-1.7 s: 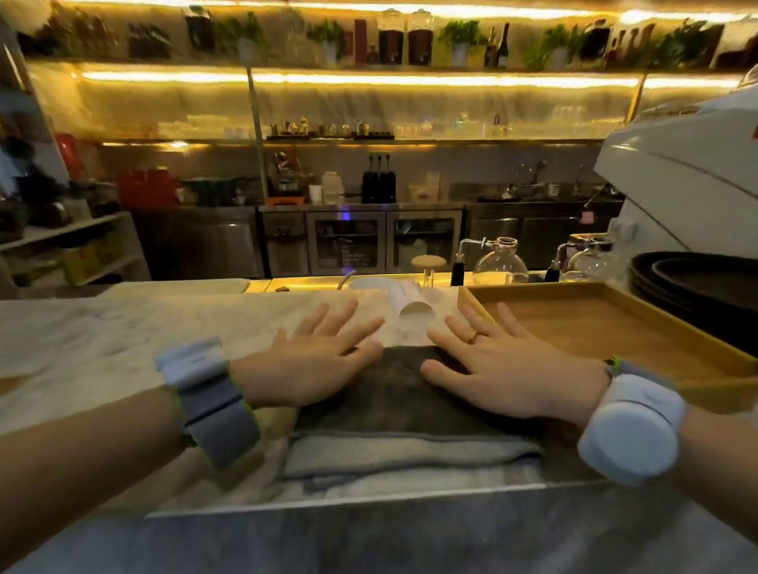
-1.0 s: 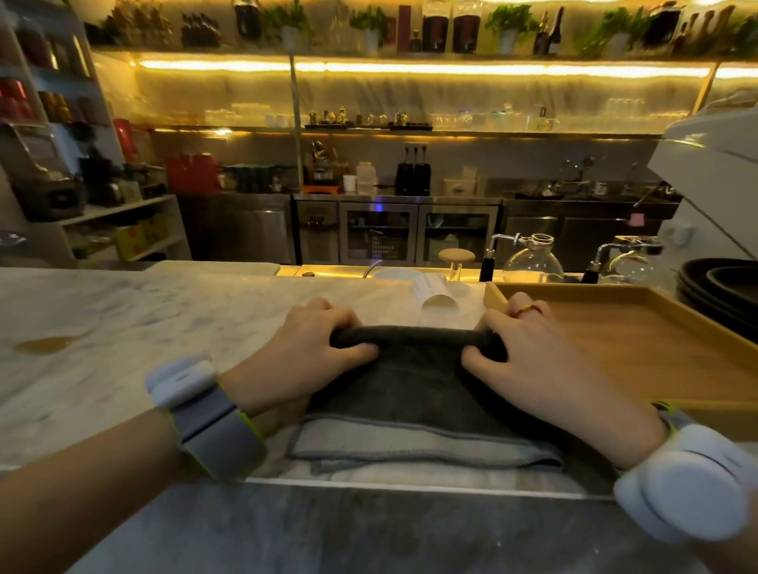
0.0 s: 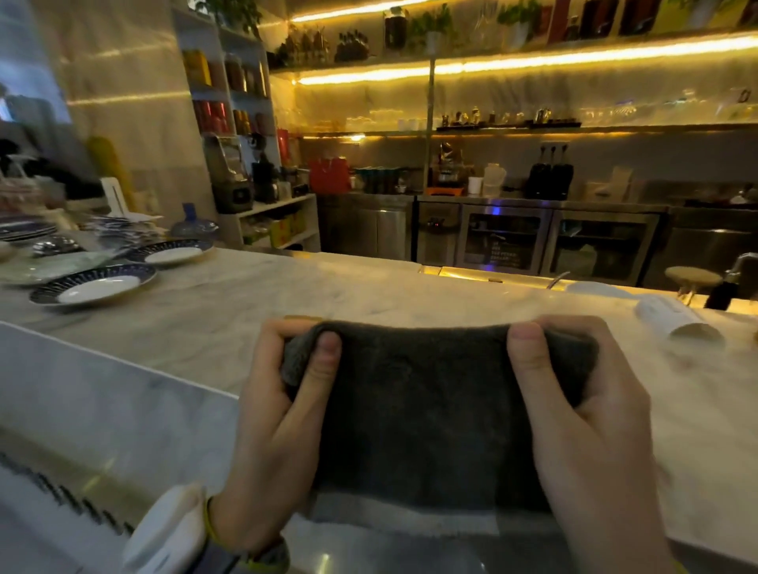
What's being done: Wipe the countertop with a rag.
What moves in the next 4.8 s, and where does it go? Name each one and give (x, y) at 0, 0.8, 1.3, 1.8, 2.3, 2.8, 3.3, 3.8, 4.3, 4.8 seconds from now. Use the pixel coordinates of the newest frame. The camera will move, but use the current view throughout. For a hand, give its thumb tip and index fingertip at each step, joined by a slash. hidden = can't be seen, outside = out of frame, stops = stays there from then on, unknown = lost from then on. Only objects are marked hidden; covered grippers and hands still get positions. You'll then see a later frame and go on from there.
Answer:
dark gray folded rag: (429, 420) (197, 412) (272, 356) (308, 341) (318, 324) (347, 291) (324, 306) (242, 337) (255, 293) (283, 273)
left hand: (323, 339)/(337, 341) (136, 342)/(141, 333) (243, 273)/(247, 276) (284, 280)/(294, 265) (311, 318)/(330, 294) (340, 292)/(352, 274) (312, 313)/(331, 288) (223, 342)/(255, 307) (250, 288)/(263, 268) (280, 270)/(286, 253)
right hand: (529, 321)/(513, 330) (271, 345)/(288, 352) (322, 286)/(329, 299) (334, 300)/(368, 281) (308, 321)/(328, 295) (341, 288)/(355, 272) (316, 308)/(337, 285) (226, 338)/(261, 306) (245, 293)/(268, 273) (277, 272)/(292, 257)

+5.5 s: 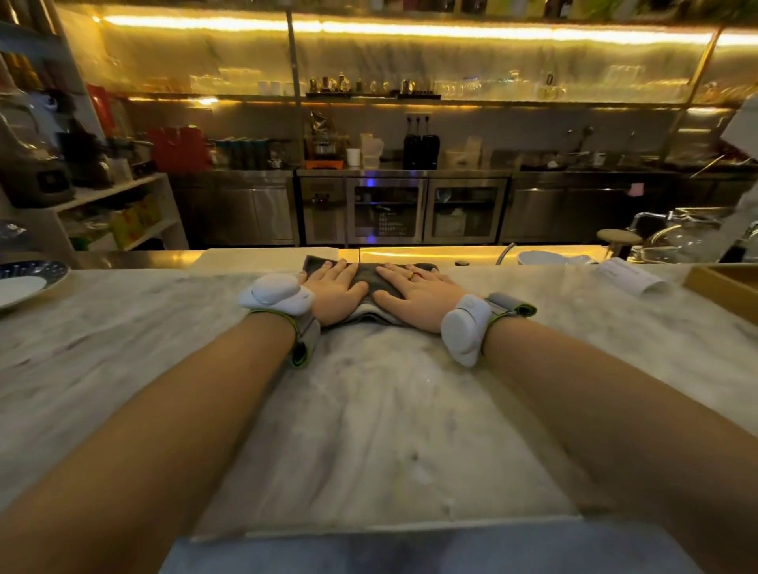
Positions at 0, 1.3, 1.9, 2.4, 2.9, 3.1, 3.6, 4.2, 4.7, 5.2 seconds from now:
dark gray folded rag: (371, 290) (386, 403) (355, 290) (345, 319) (275, 407) (269, 405) (256, 312) (250, 294) (266, 368) (310, 395)
left hand: (367, 283)/(356, 263) (381, 382)/(365, 347) (350, 279)/(342, 264) (343, 313)/(331, 284) (266, 411)/(270, 349) (262, 401)/(268, 342) (255, 307)/(253, 278) (247, 289)/(242, 265) (261, 363)/(258, 319) (303, 390)/(300, 337)
right hand: (373, 293)/(376, 266) (390, 394)/(388, 346) (356, 284)/(362, 265) (342, 317)/(352, 283) (264, 414)/(291, 345) (256, 410)/(287, 342) (249, 312)/(270, 280) (247, 294)/(264, 268) (265, 373)/(281, 321) (304, 400)/(320, 335)

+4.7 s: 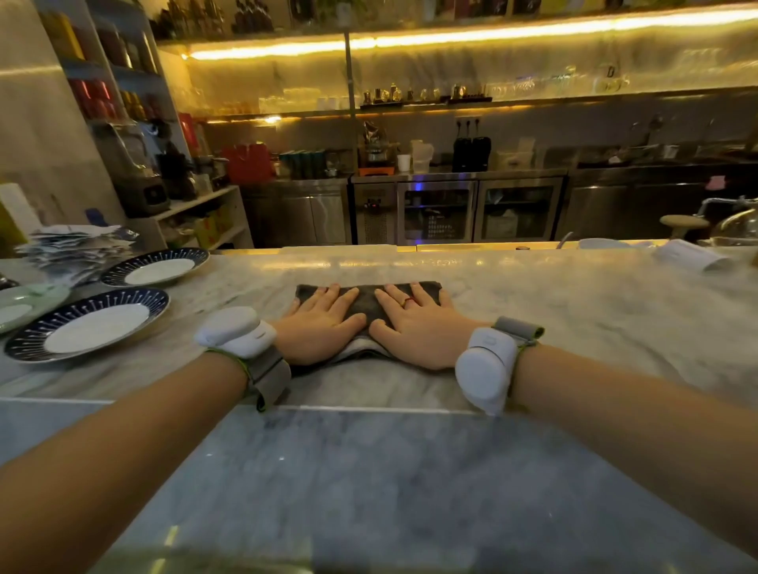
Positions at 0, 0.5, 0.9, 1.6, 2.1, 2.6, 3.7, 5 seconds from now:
dark gray folded rag: (367, 322) (405, 342) (446, 283) (469, 278) (525, 350) (531, 338) (545, 284) (613, 384)
left hand: (366, 316)/(358, 286) (402, 334)/(393, 299) (443, 277)/(432, 258) (464, 275)/(451, 257) (519, 337)/(497, 302) (529, 324)/(506, 291) (537, 277)/(516, 256) (541, 325)/(516, 319)
right hand: (370, 322)/(376, 288) (403, 341)/(409, 298) (444, 281)/(445, 258) (474, 276)/(470, 257) (533, 341)/(520, 305) (539, 324)/(526, 291) (549, 281)/(536, 257) (666, 332)/(673, 331)

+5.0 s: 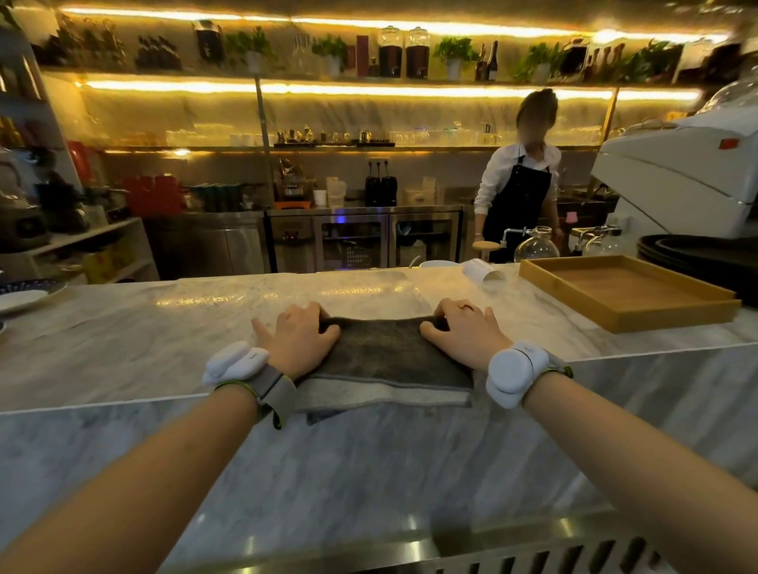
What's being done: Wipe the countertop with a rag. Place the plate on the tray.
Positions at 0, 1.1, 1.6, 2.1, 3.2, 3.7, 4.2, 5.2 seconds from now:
dark gray folded rag: (381, 361) (524, 305) (521, 316) (504, 324) (534, 332) stops
white plate with patterned navy rim: outside outside outside outside outside outside outside (305, 286)
left hand: (337, 323)/(327, 322) (473, 248)/(456, 213) (474, 283)/(457, 266) (499, 306)/(458, 289) (121, 305)/(151, 321) outside outside (257, 293)/(265, 300)
right hand: (421, 322)/(434, 322) (579, 242)/(587, 210) (560, 275)/(546, 276) (520, 316)/(514, 297) (175, 311)/(158, 282) (18, 311)/(44, 305) outside (355, 285)/(348, 280)

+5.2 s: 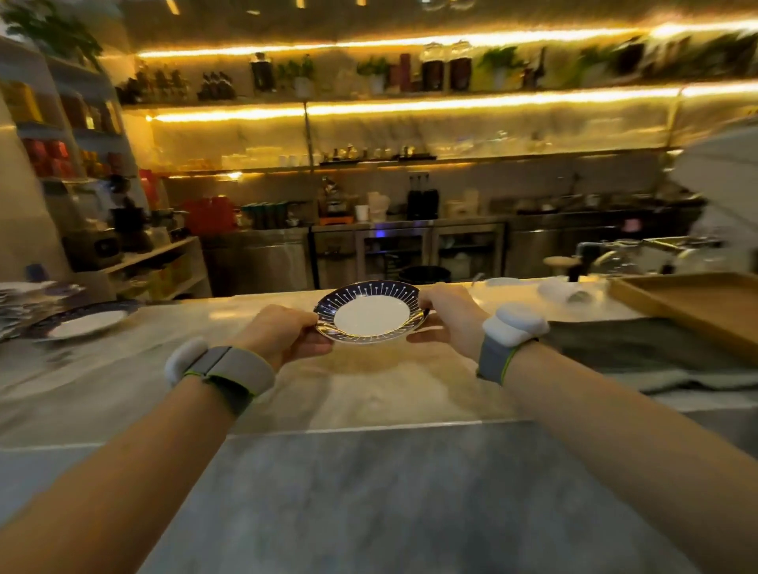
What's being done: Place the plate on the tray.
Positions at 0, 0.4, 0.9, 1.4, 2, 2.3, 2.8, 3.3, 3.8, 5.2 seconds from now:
white plate with patterned navy rim: (371, 312) (577, 284) (736, 290) (728, 301) stops
left hand: (318, 319)/(327, 327) (533, 285)/(540, 294) (678, 281)/(675, 295) (687, 291)/(672, 301) (687, 271)/(671, 296) (690, 270)/(670, 294) (687, 271)/(668, 298) (685, 267)/(659, 288) (523, 274)/(526, 289) outside
right hand: (422, 311)/(412, 303) (641, 278)/(629, 273) outside outside/(754, 287) outside outside outside outside (570, 262)/(550, 257) outside

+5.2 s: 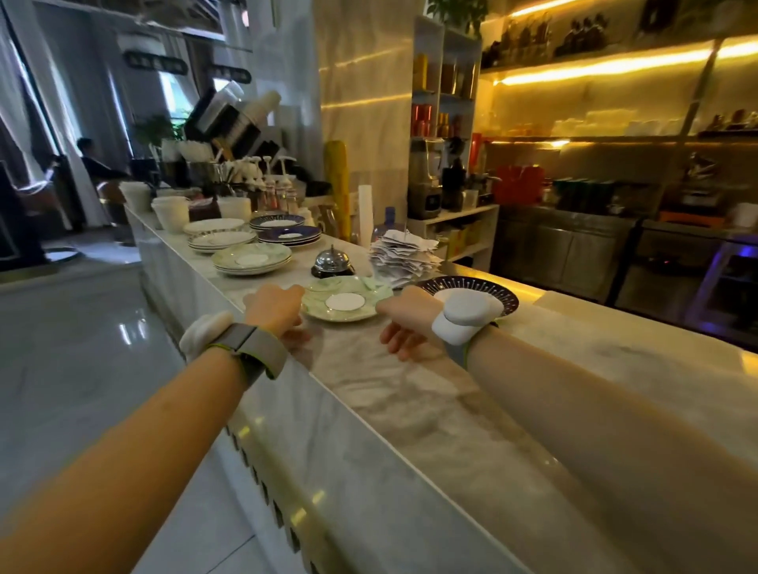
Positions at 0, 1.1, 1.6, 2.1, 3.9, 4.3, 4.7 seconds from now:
pale green plate with white center: (345, 299) (454, 323) outside hidden hidden hidden hidden
left hand: (303, 293)/(298, 302) (394, 346)/(403, 347) outside unknown
right hand: (380, 313)/(386, 335) (541, 370)/(531, 398) unknown

